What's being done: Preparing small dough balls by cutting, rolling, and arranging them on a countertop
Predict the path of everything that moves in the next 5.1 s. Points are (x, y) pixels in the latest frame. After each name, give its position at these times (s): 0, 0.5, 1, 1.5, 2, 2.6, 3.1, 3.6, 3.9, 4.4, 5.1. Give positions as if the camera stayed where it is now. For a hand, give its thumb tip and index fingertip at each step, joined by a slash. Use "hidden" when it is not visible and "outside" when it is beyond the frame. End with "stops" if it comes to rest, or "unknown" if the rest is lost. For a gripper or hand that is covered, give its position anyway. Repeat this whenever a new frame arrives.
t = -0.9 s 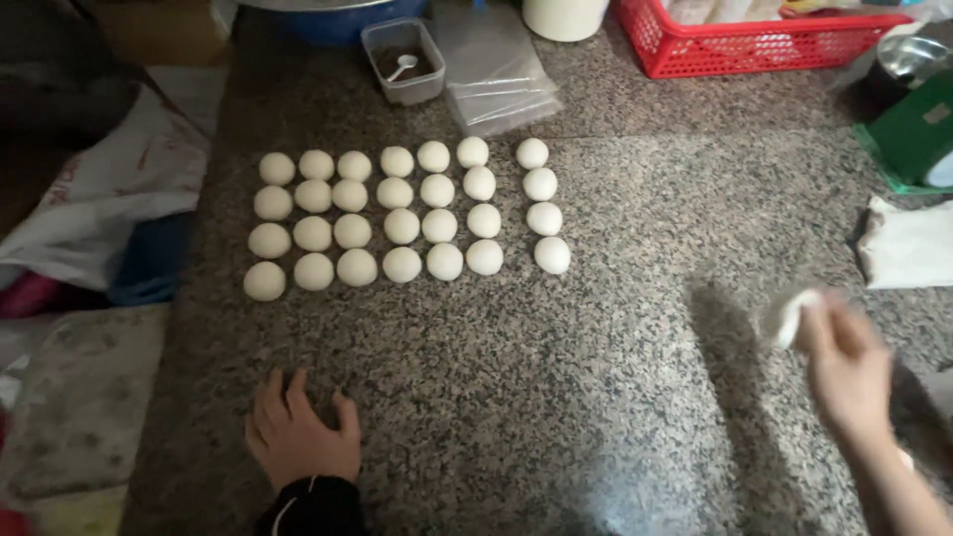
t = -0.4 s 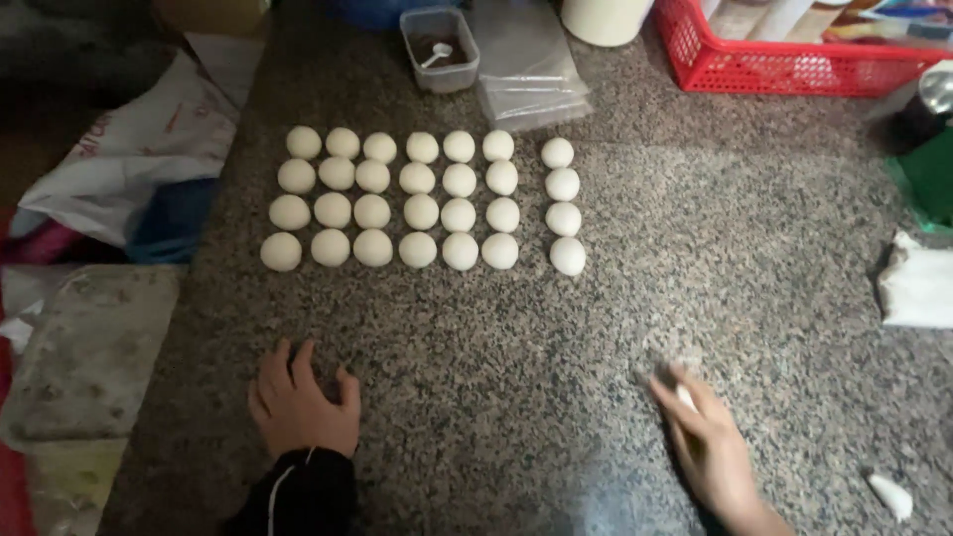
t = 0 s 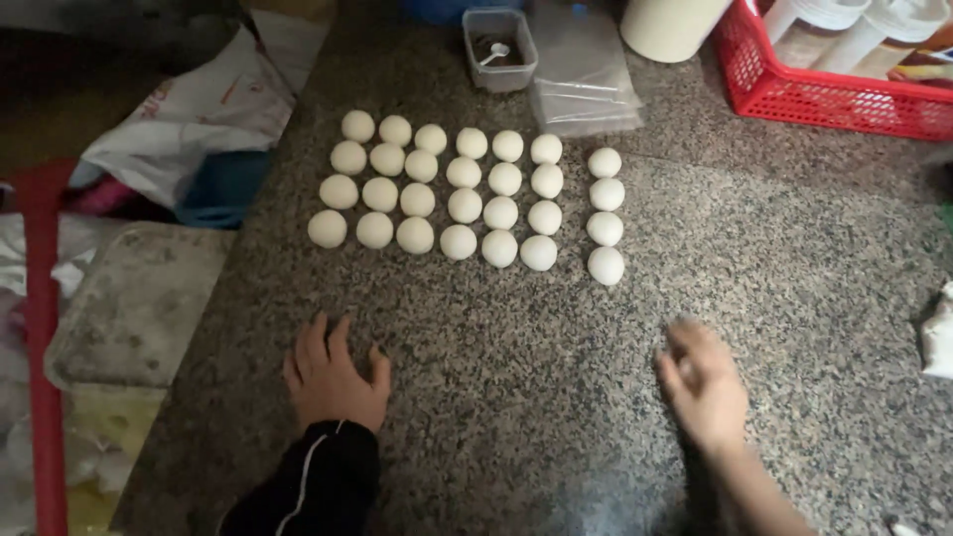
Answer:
white dough ball: hidden hidden hidden hidden hidden (647, 377) (639, 367) (704, 124) (636, 163) stops
left hand: (371, 351)/(344, 325) (369, 351)/(341, 324) (368, 350)/(340, 325) (366, 352)/(339, 325) (369, 350)/(340, 326) (369, 351)/(340, 324) (369, 348)/(341, 324) (371, 355)/(342, 328) (369, 355)/(340, 330) (367, 353)/(337, 330) (355, 348)/(325, 327)
right hand: (661, 360)/(671, 343) (660, 320)/(667, 295) (662, 326)/(659, 296) (653, 342)/(658, 317) (652, 334)/(659, 311) (625, 377)/(644, 350) (615, 385)/(654, 345) (679, 144)/(722, 132) (630, 202)/(667, 178) (709, 428)/(737, 396) (705, 413)/(734, 386)

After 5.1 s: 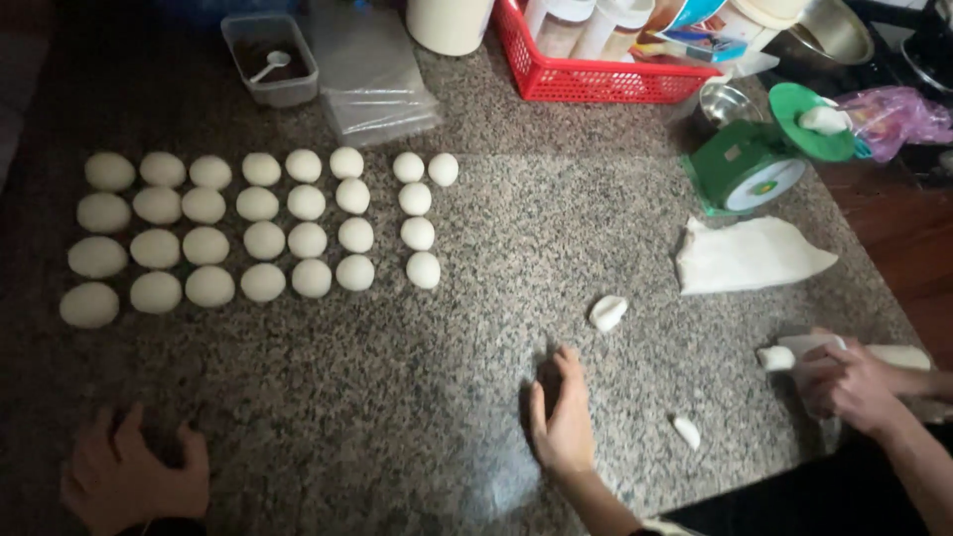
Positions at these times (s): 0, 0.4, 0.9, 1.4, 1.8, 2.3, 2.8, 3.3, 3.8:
white dough piece: (608, 313) (608, 313) (592, 327) (577, 341) (564, 353) hidden hidden hidden (468, 352)
left hand: (181, 433)/(134, 422) (184, 438)/(138, 426) (187, 438)/(139, 425) (106, 382)/(60, 397) (108, 379)/(68, 387) (106, 385)/(65, 391) (107, 385)/(61, 392) (109, 390)/(58, 398) (105, 392)/(52, 396)
right hand: (538, 393)/(557, 362) (560, 384)/(581, 360) (594, 319)/(595, 305) (551, 345)/(566, 323) (542, 355)/(551, 318) (511, 313)/(519, 286) (485, 312)/(486, 288) (466, 316)/(458, 303) (458, 352)/(461, 326)

